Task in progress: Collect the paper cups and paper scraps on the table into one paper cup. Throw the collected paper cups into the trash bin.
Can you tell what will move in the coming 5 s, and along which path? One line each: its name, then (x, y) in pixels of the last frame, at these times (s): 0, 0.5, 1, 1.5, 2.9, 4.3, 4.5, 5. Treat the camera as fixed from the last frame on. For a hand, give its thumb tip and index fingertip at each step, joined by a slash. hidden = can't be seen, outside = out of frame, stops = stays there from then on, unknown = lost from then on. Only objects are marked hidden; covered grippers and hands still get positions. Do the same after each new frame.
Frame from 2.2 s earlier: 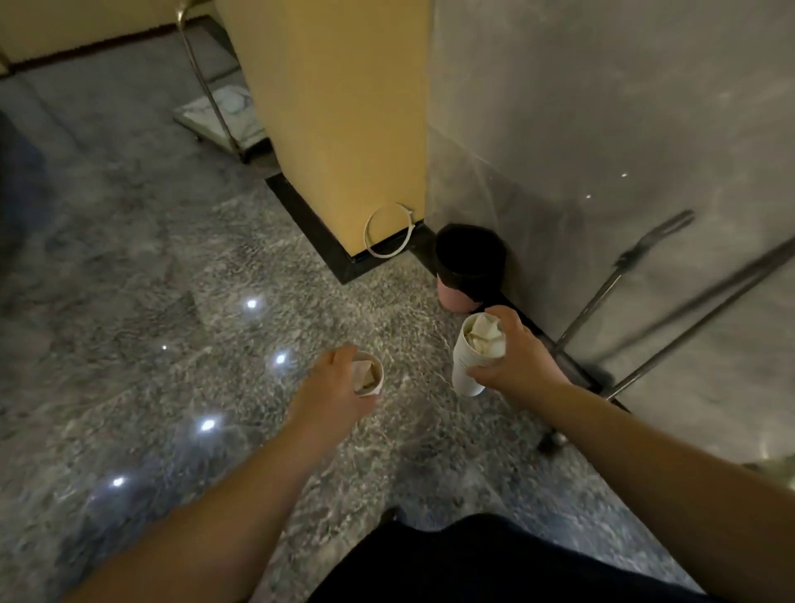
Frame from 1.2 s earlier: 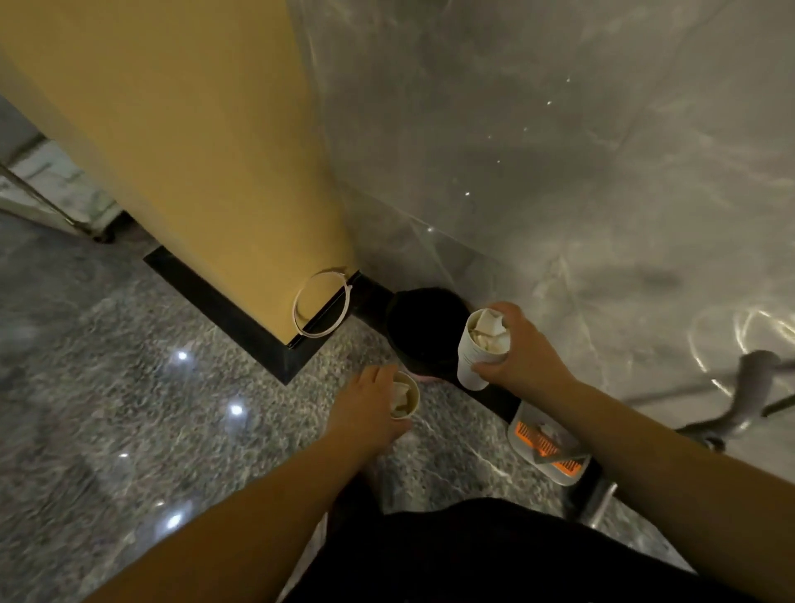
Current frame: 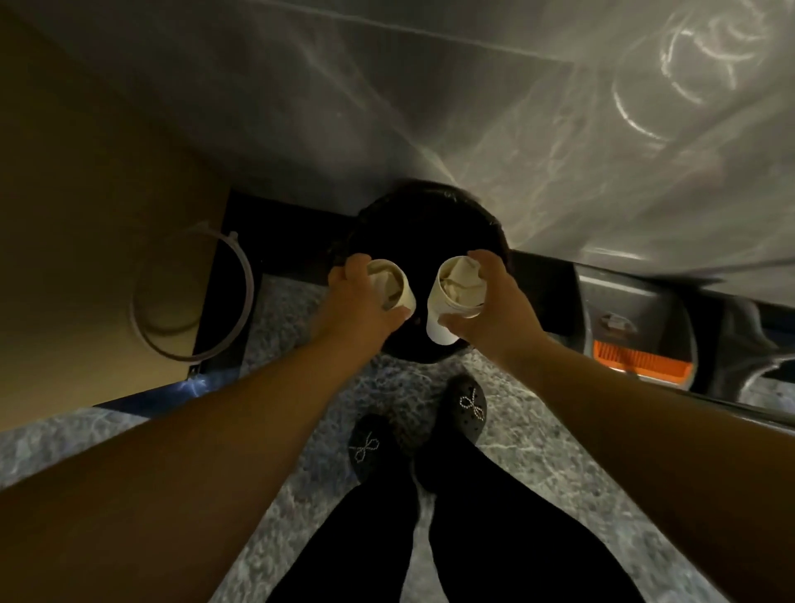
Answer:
stack of paper cups with scraps: (455, 296) (429, 280) (429, 280) hidden hidden hidden hidden hidden
metal-handled broom: (752, 367) (752, 367) (752, 367) (752, 367) (752, 367) outside outside outside
left hand: (407, 309)/(368, 259) (367, 304)/(339, 259) (463, 369)/(442, 252) unknown
right hand: (439, 315)/(465, 253) (518, 309)/(531, 275) outside unknown

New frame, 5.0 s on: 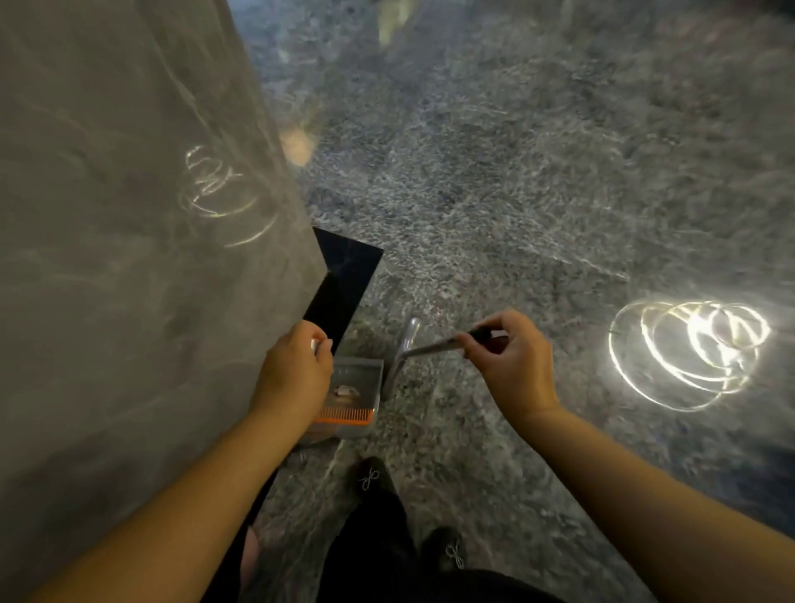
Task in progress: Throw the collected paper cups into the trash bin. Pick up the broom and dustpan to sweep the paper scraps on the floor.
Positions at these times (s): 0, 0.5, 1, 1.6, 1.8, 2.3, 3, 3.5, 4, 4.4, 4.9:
gray dustpan with orange comb: (349, 398) (376, 396) (359, 395) (348, 398) (352, 405) (435, 439) outside outside outside outside outside
metal-handled broom: (435, 347) (488, 425) (459, 458) (461, 462) (478, 455) (541, 498) outside outside outside outside hidden
left hand: (324, 335)/(321, 343) (392, 369)/(385, 372) (337, 384)/(334, 385) (325, 396)/(320, 376) (332, 386)/(325, 366) (469, 437)/(462, 431) outside outside unknown
right hand: (458, 334)/(475, 336) (540, 448)/(536, 453) (468, 515)/(467, 501) (462, 521)/(465, 494) (483, 525)/(491, 491) outside/(569, 565) outside outside unknown

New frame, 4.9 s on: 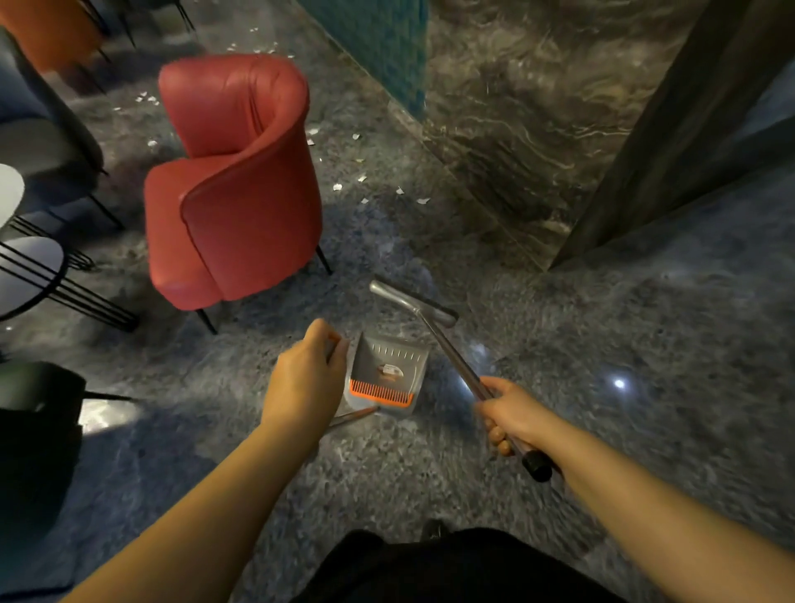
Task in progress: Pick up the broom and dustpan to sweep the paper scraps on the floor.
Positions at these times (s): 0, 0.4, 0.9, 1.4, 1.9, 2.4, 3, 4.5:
gray dustpan with orange comb: (388, 373) (381, 251) (378, 159) (400, 92) (393, 70) (396, 58) (399, 54) (367, 60)
metal-handled broom: (458, 362) (435, 260) (436, 178) (448, 118) (435, 94) (433, 88) (433, 109) (402, 84)
white paper scraps: (363, 184) (363, 184) (363, 184) (363, 184) (363, 184) (363, 184) (363, 184) (368, 63)
left hand: (342, 341)/(330, 356) (339, 218)/(331, 226) (352, 134)/(347, 135) (377, 76)/(372, 76) (375, 54)/(372, 53) (382, 46)/(379, 45) (382, 48)/(380, 45) (348, 46)/(345, 47)
right hand: (475, 405)/(469, 381) (445, 288)/(445, 276) (443, 193)/(448, 188) (455, 130)/(456, 127) (441, 101)/(443, 101) (440, 93)/(441, 95) (444, 111)/(444, 116) (415, 86)/(415, 88)

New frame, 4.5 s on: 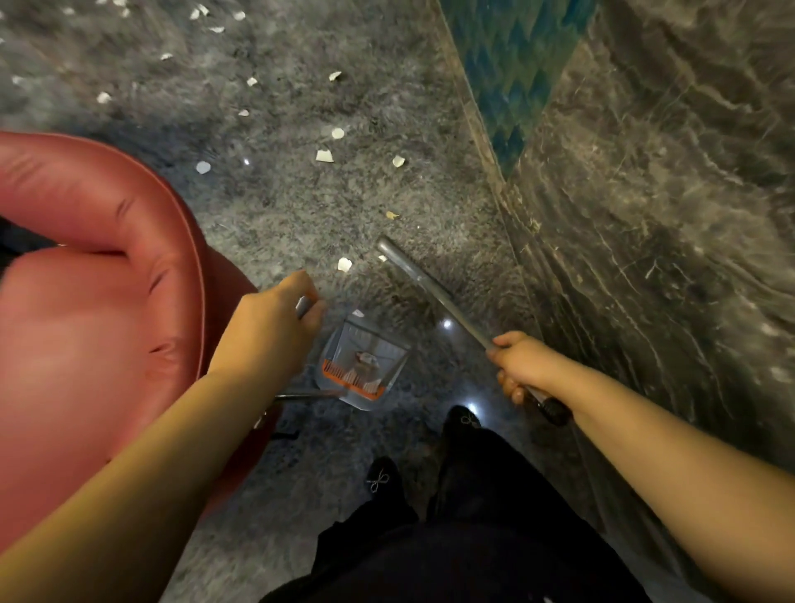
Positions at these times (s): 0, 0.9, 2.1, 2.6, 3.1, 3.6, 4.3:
gray dustpan with orange comb: (363, 362) (343, 265) (342, 314) (380, 167) (400, 79) (397, 73) (361, 28)
metal-handled broom: (462, 320) (403, 216) (416, 283) (441, 174) (452, 91) (439, 114) (432, 53)
white paper scraps: (363, 375) (346, 277) (349, 316) (385, 173) (407, 83) (404, 74) (368, 31)
left hand: (322, 300)/(312, 304) (306, 241)/(293, 246) (283, 257)/(276, 260) (332, 130)/(323, 136) (369, 34)/(363, 40) (367, 26)/(359, 30) outside
right hand: (489, 349)/(488, 340) (427, 230)/(430, 231) (456, 298)/(454, 295) (470, 186)/(466, 187) (471, 105)/(476, 104) (466, 123)/(468, 125) (454, 67)/(455, 67)

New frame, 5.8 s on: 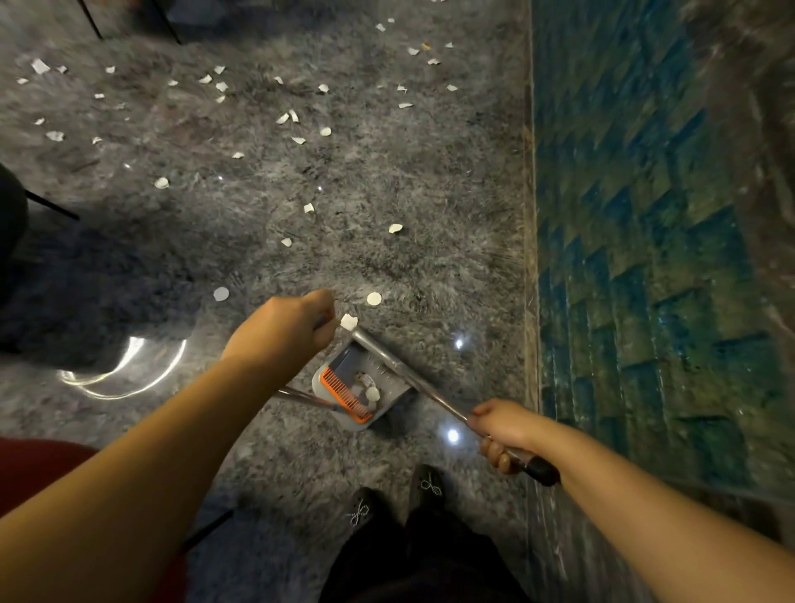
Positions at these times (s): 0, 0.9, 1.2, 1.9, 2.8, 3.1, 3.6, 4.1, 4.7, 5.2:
gray dustpan with orange comb: (361, 383) (268, 297) (268, 270) (263, 259) (26, 221) (1, 227) (7, 210) (94, 128) (155, 86) (146, 88)
metal-handled broom: (435, 393) (393, 258) (377, 254) (328, 263) (170, 202) (145, 218) (139, 226) (214, 138) (272, 93) (240, 138)
white paper scraps: (366, 390) (273, 304) (273, 276) (268, 266) (31, 227) (5, 231) (13, 213) (99, 130) (159, 87) (150, 89)
left hand: (333, 318)/(321, 321) (219, 246)/(208, 247) (222, 226)/(211, 226) (181, 227)/(170, 226) outside outside outside (37, 98)/(25, 97) (121, 48)/(115, 49) (112, 51)/(102, 47)
right hand: (470, 422)/(463, 423) (417, 276)/(416, 275) (396, 272)/(399, 273) (356, 272)/(353, 272) (185, 205)/(201, 206) (158, 226)/(175, 234) (161, 218)/(174, 223) (234, 142)/(243, 146) (291, 103)/(291, 101) (257, 142)/(260, 143)

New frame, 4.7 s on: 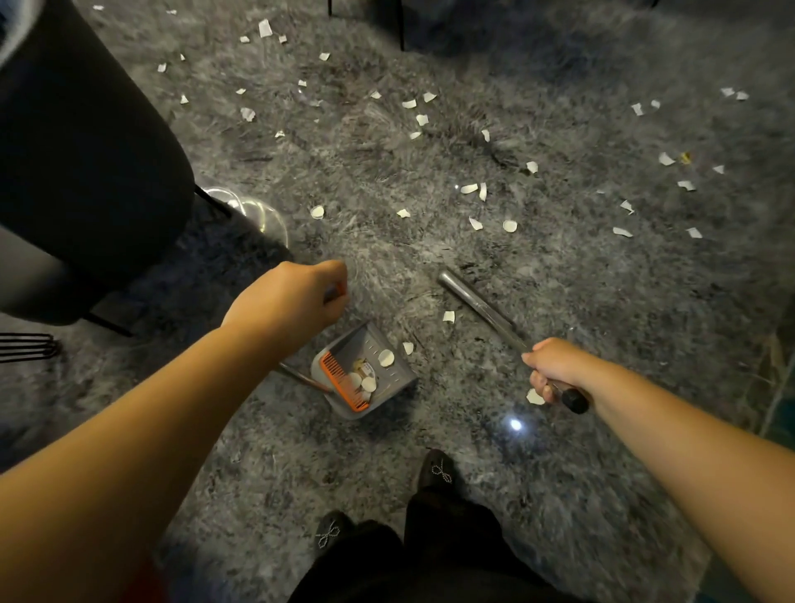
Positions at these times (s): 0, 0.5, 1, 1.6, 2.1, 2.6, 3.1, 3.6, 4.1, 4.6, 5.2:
gray dustpan with orange comb: (364, 370) (350, 370) (355, 382) (544, 417) (618, 410) (600, 388) (512, 257) (469, 136) (507, 71) (507, 45) (477, 71)
metal-handled broom: (503, 329) (432, 382) (438, 419) (632, 474) (670, 471) (613, 414) (580, 280) (569, 194) (600, 106) (552, 107) (504, 135)
white paper scraps: (368, 374) (355, 373) (355, 391) (541, 423) (618, 420) (605, 393) (512, 264) (470, 142) (510, 78) (511, 50) (484, 73)
left hand: (345, 294)/(336, 291) (332, 287)/(321, 287) (347, 317)/(338, 315) (564, 356)/(559, 345) (644, 339)/(638, 331) (592, 315)/(582, 304) (483, 177)/(476, 169) (446, 78)/(438, 75) (488, 9)/(480, 6) outside (475, 14)/(468, 12)
right hand: (523, 360)/(525, 362) (453, 411)/(455, 401) (454, 485)/(461, 453) (641, 531)/(631, 524) (672, 507)/(669, 512) (628, 464)/(623, 455) (590, 318)/(595, 310) (578, 223)/(577, 228) (611, 133)/(612, 127) (567, 123)/(568, 130) (528, 152)/(524, 155)

